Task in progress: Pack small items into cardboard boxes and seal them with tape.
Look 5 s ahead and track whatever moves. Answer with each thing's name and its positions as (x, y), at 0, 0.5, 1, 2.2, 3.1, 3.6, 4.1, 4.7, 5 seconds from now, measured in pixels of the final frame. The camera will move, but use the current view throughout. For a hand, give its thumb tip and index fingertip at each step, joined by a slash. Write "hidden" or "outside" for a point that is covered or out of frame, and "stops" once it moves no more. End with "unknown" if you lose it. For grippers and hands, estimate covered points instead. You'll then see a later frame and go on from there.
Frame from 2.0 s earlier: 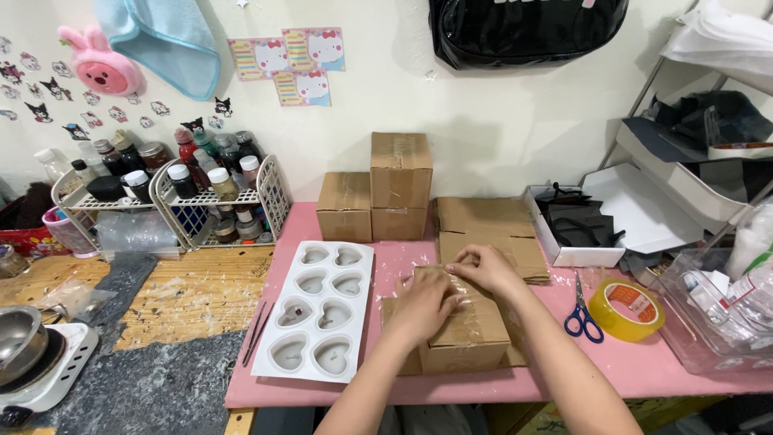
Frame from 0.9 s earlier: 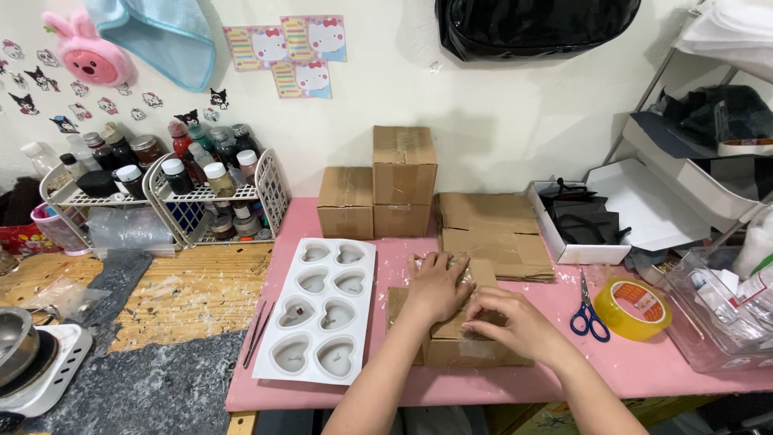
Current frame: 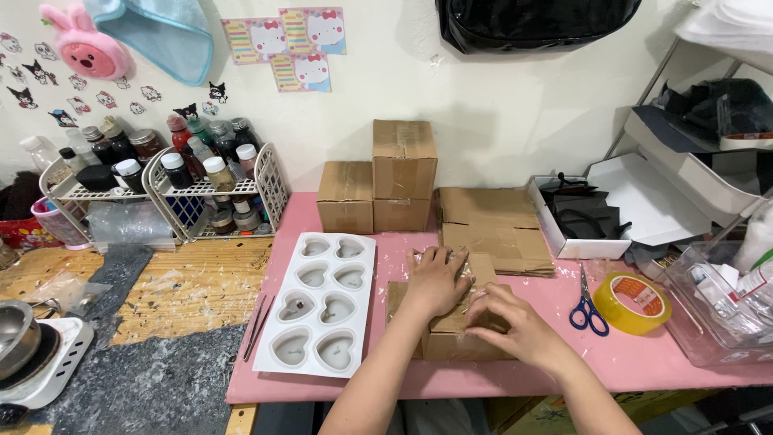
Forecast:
brown cardboard box: (460, 314) (460, 313) (463, 313) (462, 308) (478, 309) (462, 295) (461, 299) (464, 291) (466, 288)
strip of clear tape: (472, 330) (475, 319) (477, 319) (467, 268) (502, 358) (492, 344) (479, 350) stops
left hand: (470, 278)/(463, 249) (472, 277)/(464, 249) (471, 278)/(464, 249) (447, 246)/(451, 245) (470, 315)/(435, 256) (410, 318)/(422, 295) (449, 353)/(440, 325) (446, 343)/(445, 317) (450, 340)/(449, 311)
right hand: (471, 335)/(474, 318) (467, 341)/(476, 307) (479, 340)/(499, 357) (468, 339)/(461, 312) (506, 301)/(519, 257) (521, 297)/(538, 245) (481, 276)/(470, 233) (457, 308)/(466, 301) (453, 311)/(465, 306)

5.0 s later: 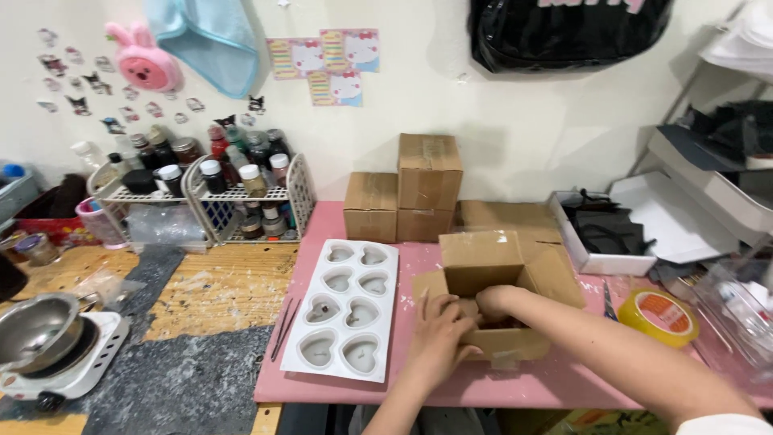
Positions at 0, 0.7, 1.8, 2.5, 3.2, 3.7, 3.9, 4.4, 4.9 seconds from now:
brown cardboard box: (493, 302) (488, 293) (500, 291) (577, 313) (572, 299) stops
strip of clear tape: (505, 360) (493, 346) (524, 364) (599, 383) (609, 365) stops
small black paper gift bag: (611, 237) (618, 237) (450, 342) (429, 354) (444, 329) (443, 328) (443, 328) (451, 322) (467, 327)
left hand: (478, 353)/(478, 323) (464, 337)/(460, 312) (466, 390)/(441, 325) (446, 386)/(420, 341) (448, 361)/(408, 325) (367, 356)/(357, 328) (376, 352)/(370, 320) (383, 353)/(365, 315) (389, 353)/(364, 316)
right hand: (477, 325)/(488, 321) (609, 249)/(630, 233) (571, 328)/(572, 303) (632, 326)/(642, 342) (482, 379)/(475, 368) (377, 338)/(387, 338) (379, 331)/(383, 331) (382, 334)/(391, 314) (395, 331)/(399, 315)

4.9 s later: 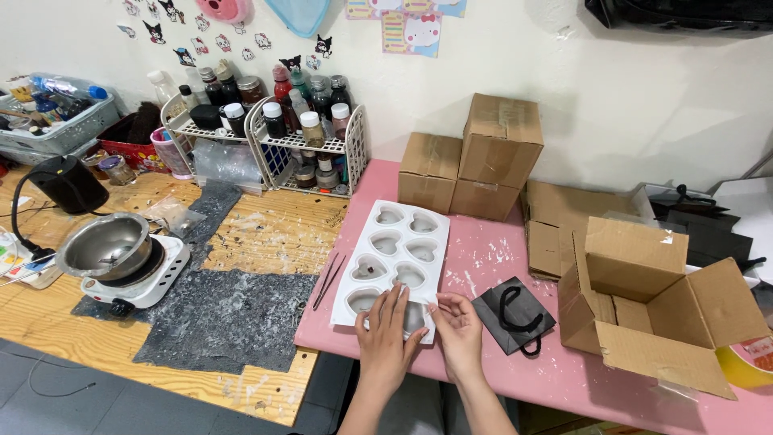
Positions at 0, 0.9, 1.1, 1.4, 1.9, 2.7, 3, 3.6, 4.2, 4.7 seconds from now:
small black paper gift bag: (513, 315) (513, 315) (513, 315) (513, 315) (513, 315) (513, 315) (513, 315) (529, 336) (509, 349) (548, 334)
white silicone heart mold: (391, 271) (392, 278) (391, 277) (391, 278) (393, 276) (397, 280) (426, 269) stops
translucent gray heart piece: (413, 318) (413, 318) (413, 318) (413, 318) (416, 330) (429, 330) (473, 337) (557, 350) (577, 344) (588, 352)
left hand: (425, 331)/(405, 290) (423, 336)/(396, 298) (422, 335)/(402, 296) (418, 330)/(410, 302) (420, 323)/(422, 318) (426, 304)/(429, 305) (467, 316)/(465, 314) (529, 312)/(539, 299) (523, 331)/(523, 314) (554, 327)/(553, 317)
right hand: (433, 309)/(439, 293) (423, 304)/(430, 292) (425, 304)/(433, 289) (426, 305)/(434, 290) (430, 336)/(440, 316) (433, 333)/(437, 321) (472, 338)/(469, 326) (550, 355)/(544, 343) (558, 353)/(559, 340) (578, 360)/(581, 347)

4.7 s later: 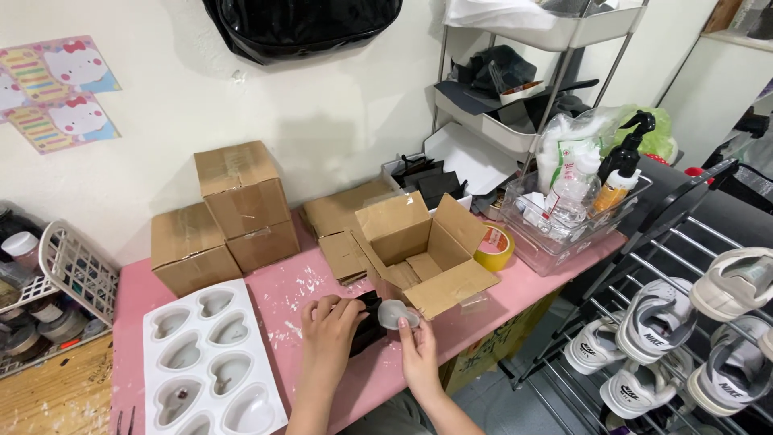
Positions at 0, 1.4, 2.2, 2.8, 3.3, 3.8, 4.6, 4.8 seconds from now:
brown cardboard box: (419, 259) (419, 259) (419, 259) (419, 259) (409, 258) (405, 262) (400, 250) (402, 248)
small black paper gift bag: (365, 323) (362, 324) (367, 335) (423, 284) (415, 246) (399, 273) stops
translucent gray heart piece: (395, 315) (361, 314) hidden hidden hidden hidden hidden hidden
left hand: (363, 315)/(358, 307) (360, 354)/(359, 341) (358, 336)/(355, 297) (385, 284)/(386, 260) (408, 293)/(393, 276) (417, 298)/(391, 298) (426, 310)/(408, 277) (419, 299)/(406, 279)
right hand: (402, 321)/(401, 309) (372, 318)/(374, 305) (369, 355)/(366, 313) (466, 293)/(458, 273) (429, 233)/(422, 220) (409, 247)/(402, 234) (432, 192)/(446, 188) (438, 188)/(445, 184)

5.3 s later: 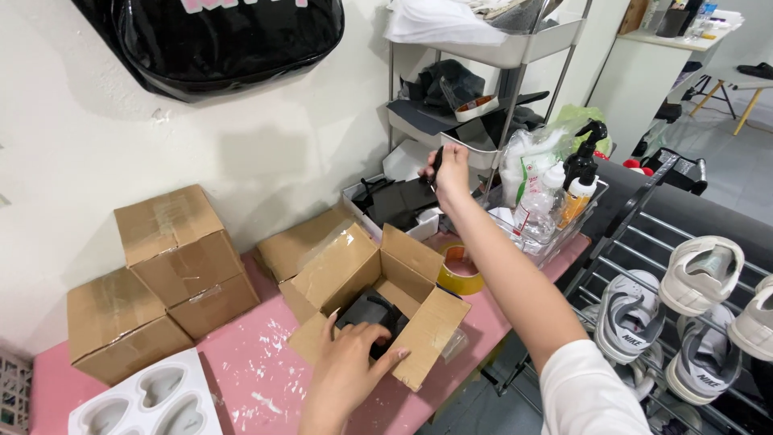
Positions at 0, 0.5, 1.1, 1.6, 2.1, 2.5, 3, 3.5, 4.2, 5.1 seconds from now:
brown cardboard box: (373, 306) (376, 329) stops
small black paper gift bag: (408, 199) (365, 321) (369, 374) (315, 414) (307, 407) (300, 411) (296, 416) (295, 400) (314, 385) (314, 385)
white silicone heart mold: (147, 401) (147, 401) (147, 401) (147, 401) (147, 401) (147, 401) (147, 401) (147, 401) outside outside
left hand: (406, 352)/(387, 337) (369, 325)/(321, 286) (360, 382)/(313, 352) outside/(308, 407) outside/(298, 422) outside/(291, 423) outside outside outside/(178, 429) outside/(204, 434)
right hand: (448, 143)/(444, 147) (414, 276)/(405, 276) (401, 408)/(390, 395) (346, 429)/(337, 411) (340, 410)/(338, 395) outside/(298, 427) outside (275, 432)/(264, 430) (189, 403)/(202, 401) (193, 387)/(201, 382)

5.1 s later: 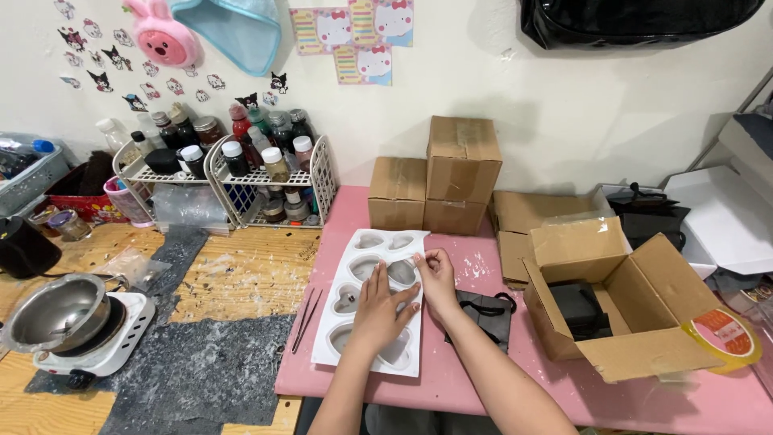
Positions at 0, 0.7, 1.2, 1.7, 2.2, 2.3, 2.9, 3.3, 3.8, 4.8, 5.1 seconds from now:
small black paper gift bag: (483, 319) (483, 319) (483, 319) (483, 319) (483, 319) (483, 319) (483, 319) (483, 319) (490, 321) (474, 335) (460, 346)
translucent gray heart piece: (401, 273) (401, 273) (401, 273) (401, 273) (405, 276) (405, 275) (405, 268) (420, 260) (529, 357) (511, 328) (498, 323)
left hand: (416, 308)/(417, 288) (404, 289)/(386, 263) (400, 282)/(397, 261) (399, 269)/(398, 266) (404, 269)/(402, 266) (404, 269)/(402, 265) (404, 288)/(395, 259) (396, 262)/(401, 255) (495, 325)/(488, 309) (474, 328)/(472, 312) (461, 332)/(460, 311)
right hand: (417, 257)/(421, 258) (408, 261)/(411, 256) (410, 257)/(412, 250) (422, 262)/(430, 244) (402, 305)/(419, 264) (401, 307)/(413, 266) (410, 263)/(410, 261) (441, 252)/(434, 249) (543, 363)/(540, 355) (530, 329)/(523, 323) (515, 317)/(513, 307)

